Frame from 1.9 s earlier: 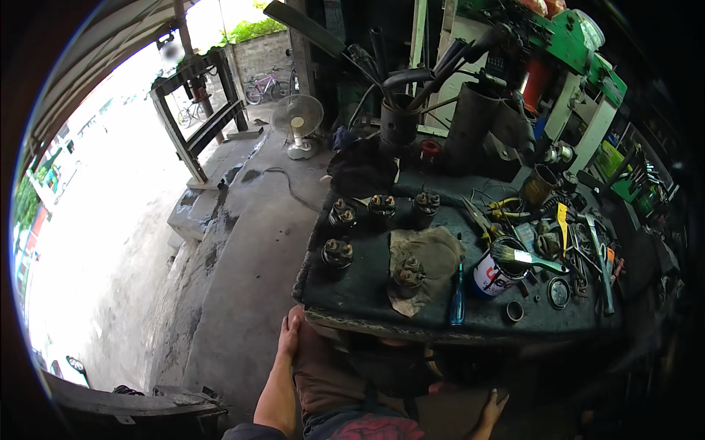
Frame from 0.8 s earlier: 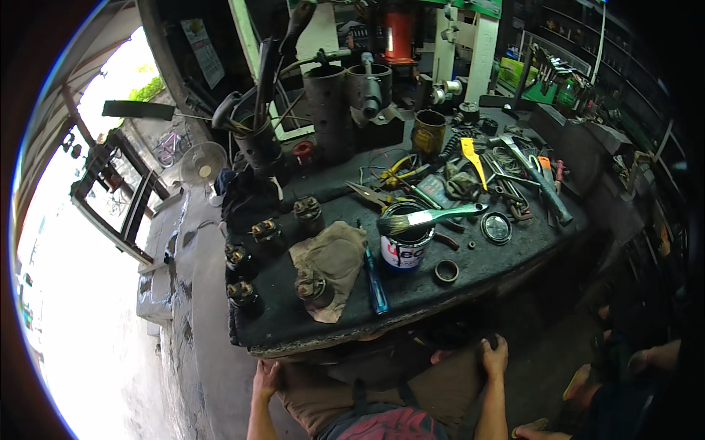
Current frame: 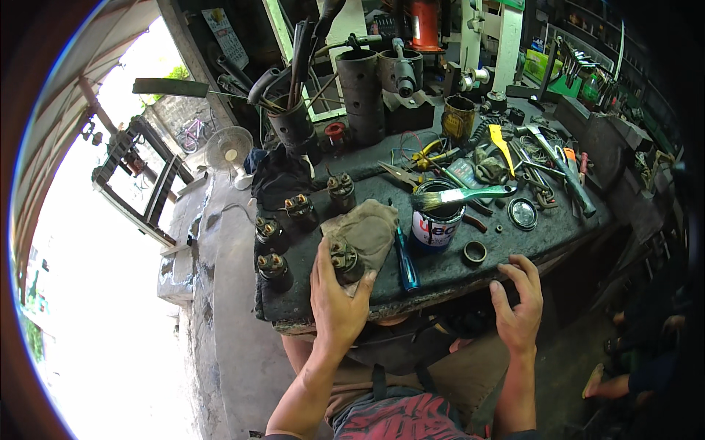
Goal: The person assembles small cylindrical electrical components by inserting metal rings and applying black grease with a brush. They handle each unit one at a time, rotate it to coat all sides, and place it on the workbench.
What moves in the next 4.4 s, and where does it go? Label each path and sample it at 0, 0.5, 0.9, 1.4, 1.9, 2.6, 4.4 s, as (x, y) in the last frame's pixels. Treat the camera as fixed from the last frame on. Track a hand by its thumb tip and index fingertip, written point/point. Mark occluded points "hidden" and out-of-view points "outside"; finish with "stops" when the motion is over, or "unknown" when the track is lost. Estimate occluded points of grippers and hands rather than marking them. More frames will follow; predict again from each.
black cylindrical starter solenoid: (346, 263) (360, 299) (370, 312) (379, 316) (365, 315) (391, 319) (412, 321)
thin roll of black tape: (475, 253) (475, 253) (475, 253) (475, 253) (474, 251) (445, 323) hidden
left hand: (365, 275)/(324, 238) (339, 305)/(352, 257) (356, 332)/(357, 274) (370, 334)/(376, 279) (366, 319)/(367, 285) (416, 338)/(402, 299) (431, 340)/(406, 301)
right hand: (497, 285)/(504, 268) (450, 340)/(455, 317) (377, 354)/(402, 300) (381, 350)/(403, 307) (469, 273)/(475, 255) (445, 339)/(447, 326) (449, 336)/(451, 317)

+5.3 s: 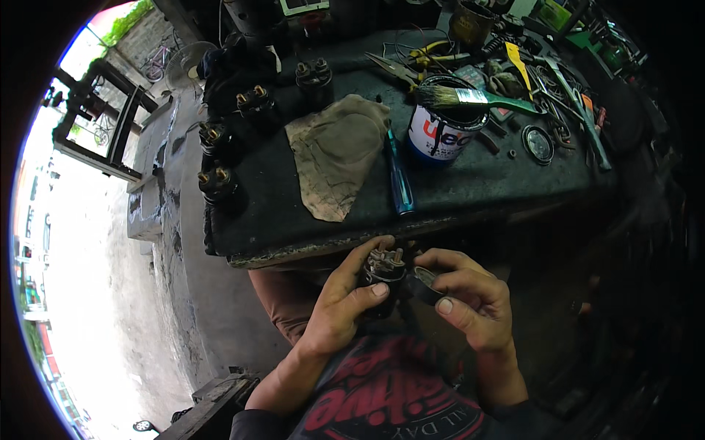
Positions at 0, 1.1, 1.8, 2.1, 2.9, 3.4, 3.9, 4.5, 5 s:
black cylindrical starter solenoid: (381, 279) (386, 279) (393, 296) (390, 297) (394, 272) (391, 281) (393, 284) (394, 292) (393, 278)
thin roll of black tape: (424, 285) (428, 277) (446, 280) (443, 279) (436, 272) (439, 274) (449, 274) (446, 275) (441, 276)
left hand: (386, 288)/(388, 239) (400, 278)/(394, 245) (389, 281)/(407, 258) (383, 283)/(396, 256) (405, 268)/(402, 247) (389, 267)/(401, 251) (386, 265)/(402, 251) (384, 271)/(408, 258) (409, 284)/(389, 254)
right hand: (439, 306)/(430, 288) (421, 300)/(438, 289) (418, 297)/(447, 302) (417, 299)/(447, 303) (407, 288)/(423, 294) (414, 297)/(423, 292) (419, 297)/(434, 294) (417, 299)/(421, 295) (409, 292)/(412, 292)

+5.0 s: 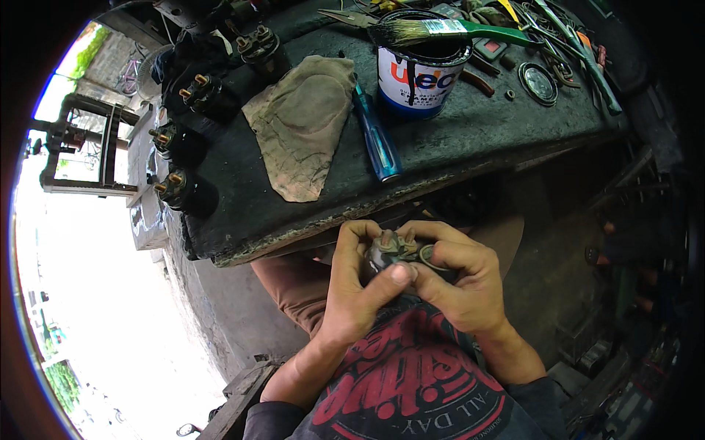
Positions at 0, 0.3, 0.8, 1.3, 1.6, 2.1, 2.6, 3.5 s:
black cylindrical starter solenoid: (388, 260) (384, 262) (383, 271) (388, 276) (388, 280) (385, 258) (391, 270) (389, 278)
thin roll of black tape: (438, 261) (424, 274) (433, 266) (439, 261) (439, 264) (430, 258) (440, 258) (441, 258)
left hand: (406, 267)/(382, 231) (395, 253)/(383, 236) (367, 237)/(386, 242) (363, 239)/(397, 248) (364, 242)/(398, 249) (396, 251)/(395, 238) (378, 245)/(396, 237) (360, 249)/(399, 245)
right hand: (407, 274)/(412, 273) (409, 295)/(414, 280) (412, 292)/(430, 285) (413, 280)/(426, 277) (416, 281)/(421, 283) (403, 271)/(416, 272) (423, 283)/(443, 279) (416, 283)/(425, 285)

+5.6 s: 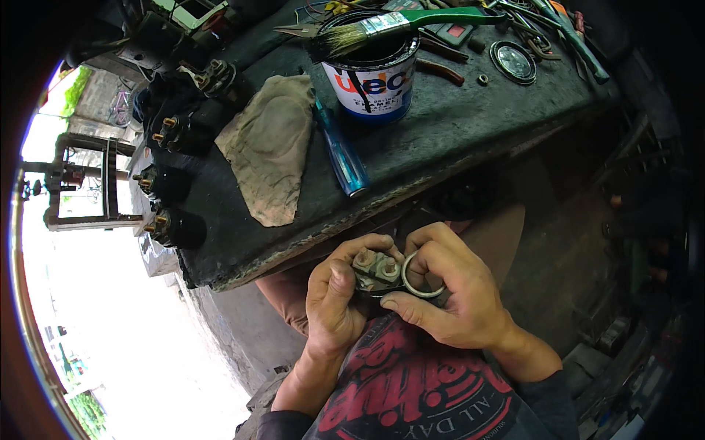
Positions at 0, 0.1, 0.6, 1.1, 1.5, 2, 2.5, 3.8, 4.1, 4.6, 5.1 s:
black cylindrical starter solenoid: (374, 275) (374, 276) (367, 272) (377, 289) (376, 280) hidden hidden (257, 147) (263, 155) (255, 157) (258, 159)
thin roll of black tape: (423, 276) (422, 276) (410, 273) (428, 263) (423, 256) hidden hidden hidden (454, 101) stops
green-handled paintbrush: (395, 21) (395, 21) (395, 21) (395, 21) (395, 21) hidden hidden (394, 16) hidden outside outside
left hand: (334, 266)/(385, 240) (335, 272)/(386, 238) (383, 274)/(383, 246) (362, 267)/(400, 253) (369, 284)/(392, 251) (417, 274)/(413, 265) (425, 291)/(413, 276) (292, 119)/(260, 124) (269, 147)/(234, 129) (242, 172)/(242, 141) (234, 154)/(233, 138)
right hand: (394, 303)/(420, 281) (392, 306)/(418, 280) (400, 308)/(414, 289) (407, 289)/(424, 281) (413, 283)/(426, 274) (413, 286)/(412, 273) (420, 300)/(426, 297) (462, 5)/(450, 23) outside (339, 3)/outside outside

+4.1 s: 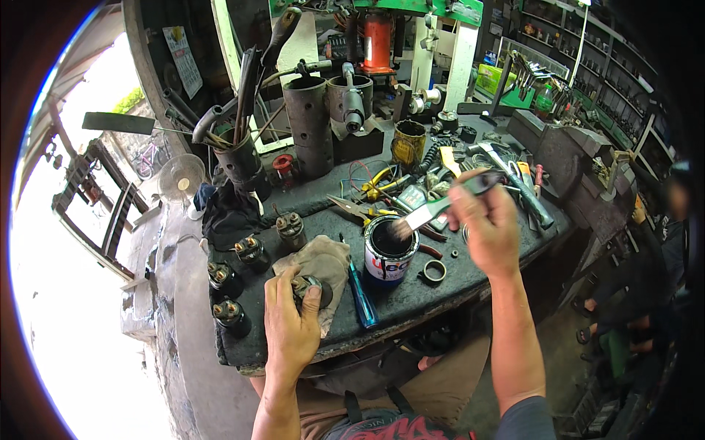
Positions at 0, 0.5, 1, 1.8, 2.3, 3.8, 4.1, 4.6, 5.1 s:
black cylindrical starter solenoid: (313, 291) (313, 292) (316, 295) (314, 308) (329, 320) (345, 347) (340, 337) (341, 339) (342, 344)
green-handled paintbrush: (438, 206) (395, 217) (435, 212) (452, 228) (436, 307) (426, 343) (398, 369) (416, 370) (405, 372)
left hand: (320, 288)/(295, 267) (302, 299)/(308, 280) (301, 286)/(303, 276) (281, 294)/(283, 284) (298, 306)/(302, 297) (316, 332)/(323, 322) (317, 326)/(325, 318) (323, 328)/(327, 317) (326, 335)/(331, 325)
right hand: (455, 186)/(452, 192) (385, 219)/(397, 211) (453, 184)/(451, 194) (491, 228)/(477, 224) (471, 321)/(475, 300) (432, 360)/(442, 344) (408, 387)/(414, 370) (425, 397)/(431, 383) (428, 391)/(421, 363)

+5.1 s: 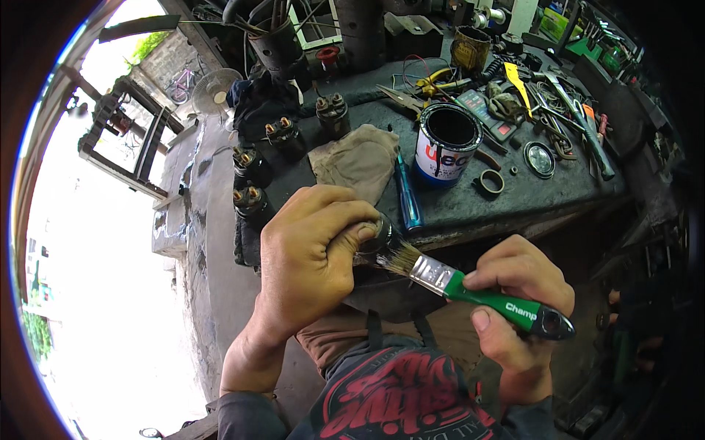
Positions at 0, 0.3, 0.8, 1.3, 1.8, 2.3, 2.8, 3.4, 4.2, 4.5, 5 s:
black cylindrical starter solenoid: (379, 242) (380, 241) (388, 245) (387, 250) (391, 252) (397, 254) (393, 249) (401, 252) (412, 261) stops
green-handled paintbrush: (457, 285) (469, 273) (487, 269) (481, 271) (483, 267) (501, 258) (492, 273) (506, 267) (501, 240) (498, 266) (495, 267)
left hand: (360, 229)/(369, 216) (366, 227)/(370, 215) (357, 239)/(365, 225) (362, 249)/(374, 234) (363, 253)/(377, 237) (363, 255)/(379, 240) (361, 248)/(369, 234) (364, 262)/(386, 246) (376, 275)/(398, 261) (374, 266)/(393, 250) (373, 266)/(396, 248)
right hand: (475, 320)/(475, 279) (482, 313)/(484, 271) (522, 294)/(506, 257) (515, 302)/(501, 260) (514, 306)/(505, 263) (534, 286)/(520, 244) (523, 285)/(503, 261) (542, 305)/(532, 258) (539, 252)/(514, 226) (531, 299)/(513, 255) (531, 299)/(518, 258)

